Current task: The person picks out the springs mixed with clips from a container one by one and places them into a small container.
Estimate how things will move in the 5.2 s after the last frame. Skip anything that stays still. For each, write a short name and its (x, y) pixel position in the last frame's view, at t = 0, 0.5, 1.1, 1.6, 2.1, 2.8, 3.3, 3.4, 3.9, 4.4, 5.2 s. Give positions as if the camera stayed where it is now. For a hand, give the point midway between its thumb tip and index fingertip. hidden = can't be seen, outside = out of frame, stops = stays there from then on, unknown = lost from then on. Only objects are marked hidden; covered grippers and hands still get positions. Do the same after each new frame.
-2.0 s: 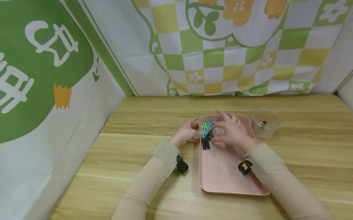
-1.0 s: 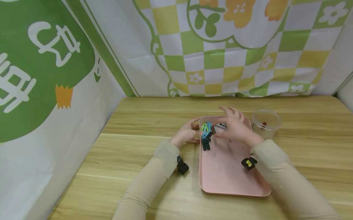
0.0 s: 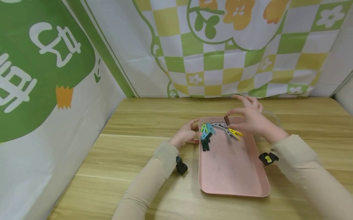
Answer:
brown spring: (227, 120) (240, 118) (260, 115) (265, 115) (263, 114) (258, 135) stops
right hand: (222, 122) (234, 119) (252, 117) (258, 117) (257, 116) (256, 115) (253, 114) (252, 114) (244, 113) (229, 117) (205, 134)

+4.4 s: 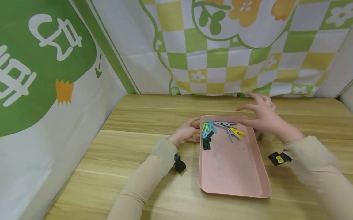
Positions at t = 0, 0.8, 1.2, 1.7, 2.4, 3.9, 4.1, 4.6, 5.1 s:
right hand: (232, 116) (206, 133) (204, 138) (204, 142) (205, 143) stops

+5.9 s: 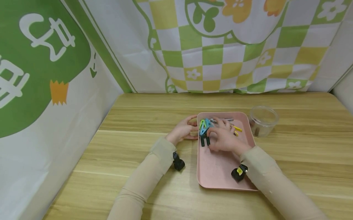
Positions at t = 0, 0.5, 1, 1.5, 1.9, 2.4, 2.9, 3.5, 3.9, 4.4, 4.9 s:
dark green spring: (208, 141) (209, 140) (211, 135) (214, 133) (218, 130) (224, 127) (232, 124) (246, 118) (256, 116) (261, 112) (267, 110)
right hand: (203, 142) (203, 141) (207, 137) (209, 134) (213, 132) (220, 129) (227, 126) (241, 120) (251, 118) (257, 115) (261, 112)

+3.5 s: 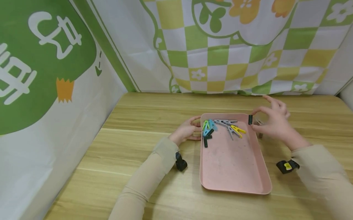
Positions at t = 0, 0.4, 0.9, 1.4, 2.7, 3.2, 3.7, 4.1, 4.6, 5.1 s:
dark green spring: (250, 120) (261, 118) (267, 114) (272, 112) (266, 137) stops
right hand: (246, 121) (256, 120) (262, 117) (266, 114) (265, 115) (264, 114) (256, 114) (238, 118) (215, 126) (204, 135)

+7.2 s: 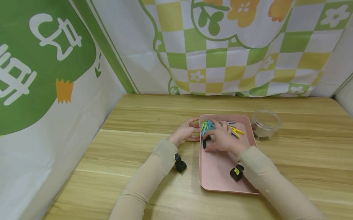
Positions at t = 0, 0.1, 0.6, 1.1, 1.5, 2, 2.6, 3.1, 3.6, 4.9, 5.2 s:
dark green spring: (205, 144) (205, 144) (205, 144) (206, 144) (207, 143) (207, 143) (207, 142) (207, 140) (209, 136) (217, 128) (221, 128)
right hand: (199, 144) (199, 144) (200, 144) (202, 145) (202, 144) (201, 143) (202, 142) (203, 140) (204, 137) (211, 128) (216, 129)

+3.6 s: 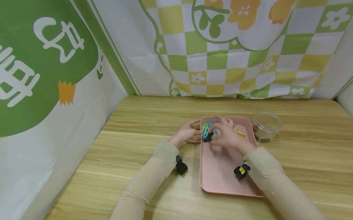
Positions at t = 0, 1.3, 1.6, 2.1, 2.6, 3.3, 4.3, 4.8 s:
dark green spring: (210, 137) (218, 129) (222, 129) (229, 130) (238, 128) (251, 125) (266, 120) (272, 117)
right hand: (205, 138) (212, 130) (217, 130) (224, 131) (232, 130) (245, 126) (261, 120) (266, 118)

